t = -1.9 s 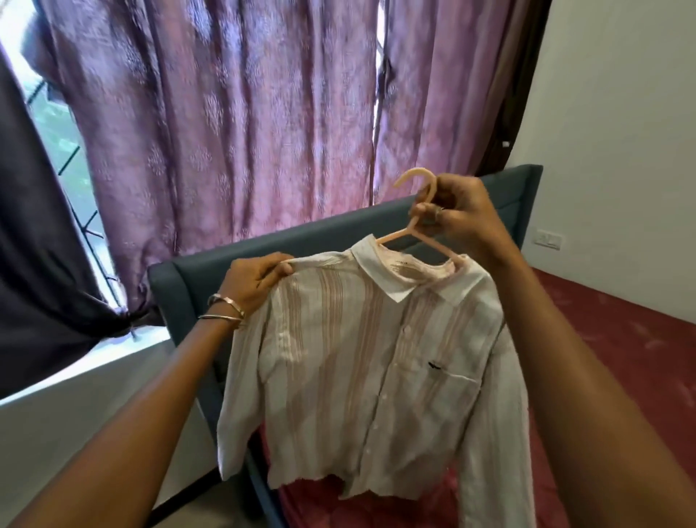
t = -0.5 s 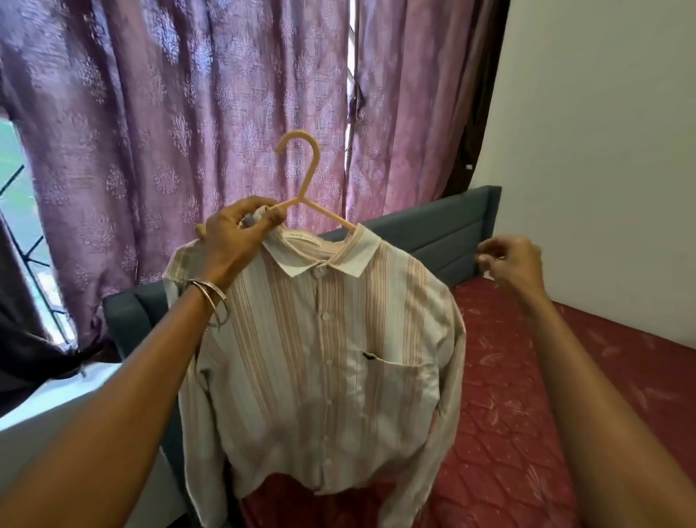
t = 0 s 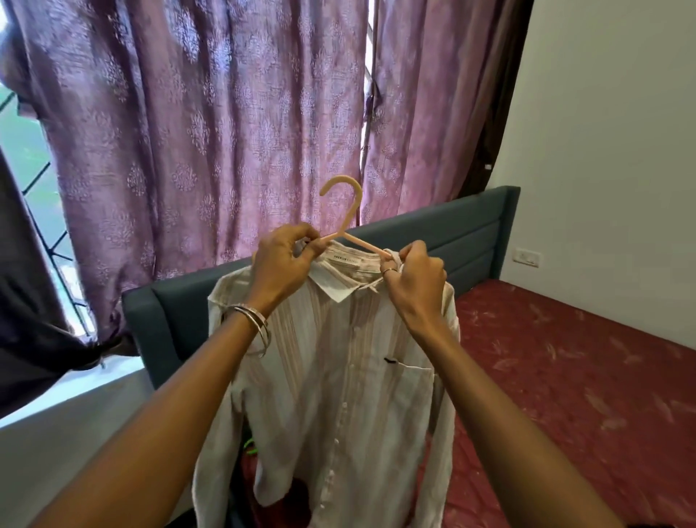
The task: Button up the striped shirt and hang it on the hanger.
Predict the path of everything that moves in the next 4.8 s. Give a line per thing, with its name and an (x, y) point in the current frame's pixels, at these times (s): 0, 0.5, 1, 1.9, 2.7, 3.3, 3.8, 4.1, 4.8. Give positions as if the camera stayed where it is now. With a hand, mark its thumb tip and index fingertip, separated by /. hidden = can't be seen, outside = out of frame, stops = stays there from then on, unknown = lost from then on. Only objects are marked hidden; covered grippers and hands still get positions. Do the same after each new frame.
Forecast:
striped button-up shirt: (343, 392) (346, 368) (333, 355) (361, 386) (361, 383) (283, 411) outside hidden hidden
peach plastic hanger: (341, 234) (328, 233) (319, 219) (374, 225) (398, 244) (221, 221) hidden hidden hidden
left hand: (325, 240)/(320, 244) (315, 237)/(311, 243) (297, 231)/(307, 224) (283, 301)/(254, 273) (219, 285)/(240, 271) (185, 249)/(181, 225) unknown
right hand: (392, 252)/(406, 257) (373, 278)/(374, 277) (434, 276)/(425, 263) (381, 201)/(374, 205) (403, 222)/(401, 224) (211, 189)/(212, 197) outside unknown

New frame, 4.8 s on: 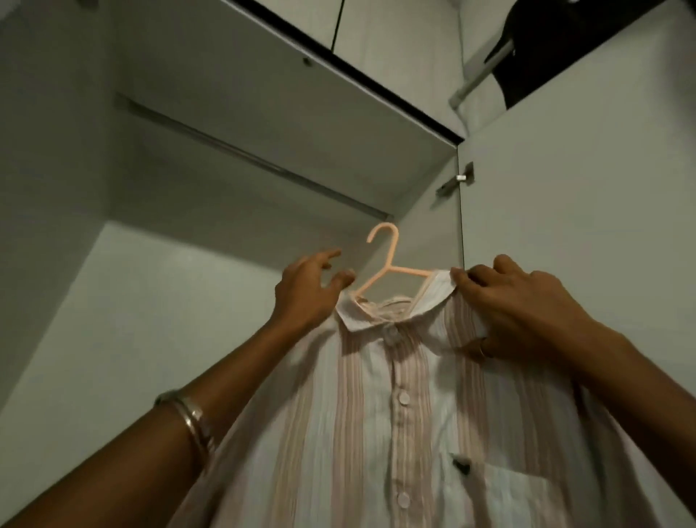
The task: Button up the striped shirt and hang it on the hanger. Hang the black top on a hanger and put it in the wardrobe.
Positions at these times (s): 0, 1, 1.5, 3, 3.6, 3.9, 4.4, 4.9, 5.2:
striped button-up shirt: (402, 435) (364, 285) (361, 304) hidden hidden hidden hidden hidden hidden
peach plastic hanger: (388, 268) (366, 201) (351, 207) hidden hidden hidden hidden hidden hidden
left hand: (353, 270)/(343, 255) (316, 253)/(317, 232) (320, 275)/(321, 260) unknown
right hand: (455, 342)/(452, 255) (381, 229)/(384, 208) (374, 240)/(372, 215) unknown

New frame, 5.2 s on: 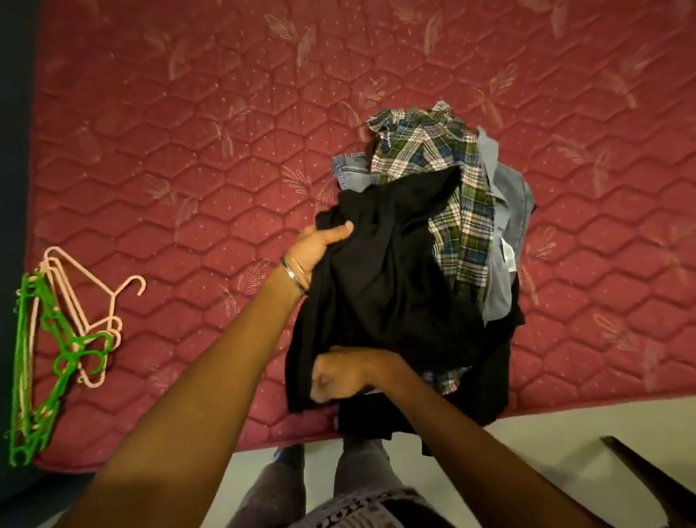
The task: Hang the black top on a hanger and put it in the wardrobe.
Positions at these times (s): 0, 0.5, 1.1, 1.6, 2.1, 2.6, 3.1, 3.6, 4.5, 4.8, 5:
black sleeveless top: (381, 283) (232, 337) outside outside outside outside outside (98, 466) (158, 369) (164, 359) (167, 346)
peach plastic hanger: (89, 305) (89, 305) (89, 305) (89, 305) (89, 305) (89, 305) (89, 305) (89, 305) (118, 294) (103, 271) (88, 212)
left hand: (351, 232)/(359, 229) (122, 403)/(145, 343) outside outside unknown
right hand: (319, 391)/(327, 397) (253, 291)/(241, 254) outside outside outside outside unknown

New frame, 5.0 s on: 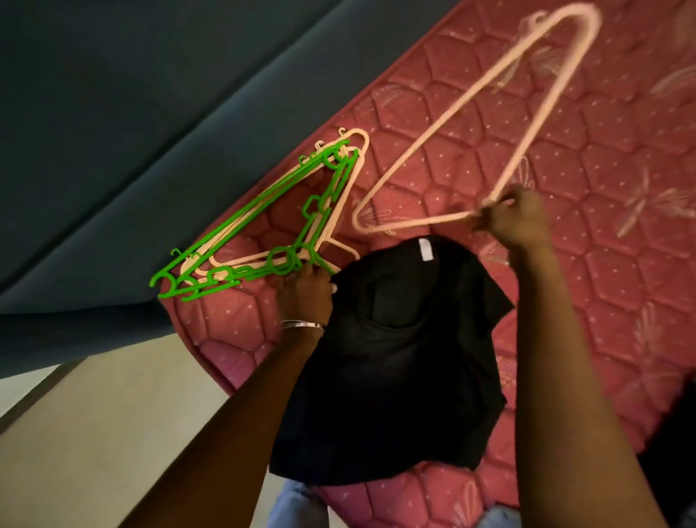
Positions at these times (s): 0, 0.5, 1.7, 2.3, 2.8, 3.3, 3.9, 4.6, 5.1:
black sleeveless top: (397, 365) (400, 373) (398, 372) (401, 383) (416, 361) (433, 339) (482, 443) hidden hidden
peach plastic hanger: (478, 163) (464, 199) (458, 267) (458, 286) (487, 218) (508, 176) outside hidden hidden
left hand: (329, 290)/(321, 287) (347, 280)/(342, 272) (337, 243)/(331, 246) (383, 242)/(376, 243) (380, 231)/(374, 216) (436, 202)/(420, 177) (646, 158)/(613, 150) unknown
right hand: (478, 209)/(482, 206) (505, 221)/(504, 218) (486, 264)/(466, 258) (470, 277)/(456, 279) (497, 187)/(472, 168) (523, 115)/(521, 74) (683, 240)/outside unknown

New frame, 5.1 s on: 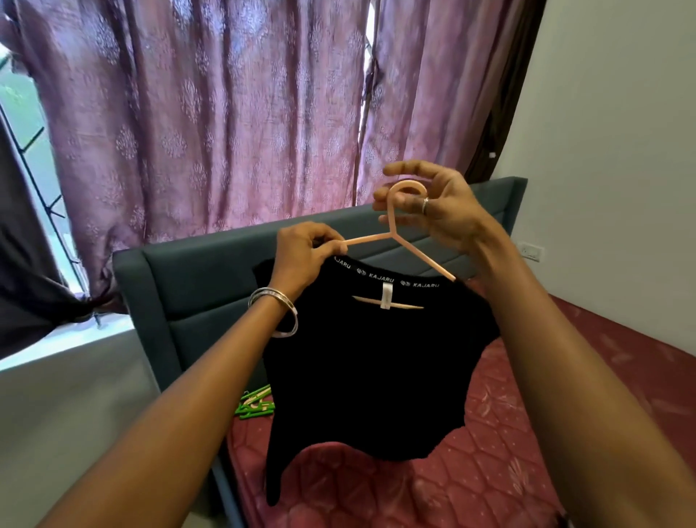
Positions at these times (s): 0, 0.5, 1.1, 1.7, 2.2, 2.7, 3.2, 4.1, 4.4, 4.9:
black sleeveless top: (370, 365) (350, 376) (331, 365) (261, 357) outside hidden hidden hidden hidden hidden
peach plastic hanger: (391, 242) (370, 249) (368, 250) (232, 198) hidden hidden hidden hidden hidden hidden
left hand: (344, 249)/(344, 245) (321, 245)/(321, 227) (305, 248)/(298, 247) (202, 203)/(203, 205) outside unknown
right hand: (391, 204)/(383, 183) (364, 205)/(357, 199) (370, 199)/(364, 194) (314, 219)/(329, 190) outside unknown

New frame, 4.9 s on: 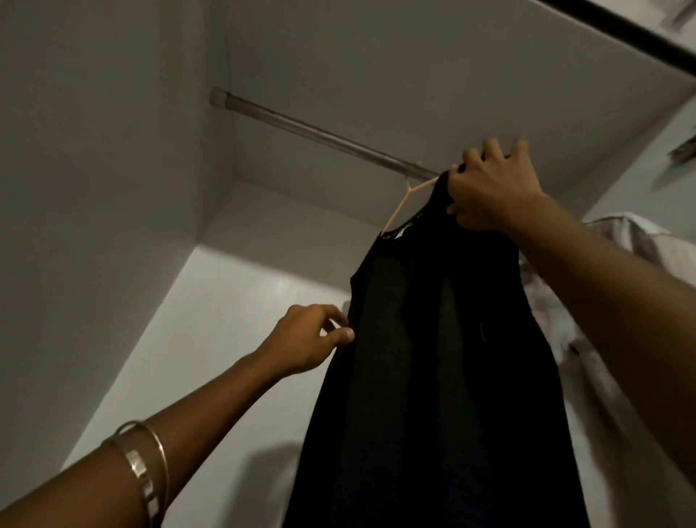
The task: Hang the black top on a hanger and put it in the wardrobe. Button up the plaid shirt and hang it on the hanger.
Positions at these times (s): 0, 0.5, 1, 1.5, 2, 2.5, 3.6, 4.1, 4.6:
black sleeveless top: (440, 376) (441, 472) (348, 449) hidden hidden hidden hidden hidden hidden
peach plastic hanger: (411, 192) (467, 177) (437, 75) hidden hidden hidden hidden hidden hidden
left hand: (353, 326)/(349, 319) (408, 385)/(413, 324) outside/(629, 459) unknown
right hand: (454, 204)/(464, 176) (533, 250)/(498, 215) outside unknown

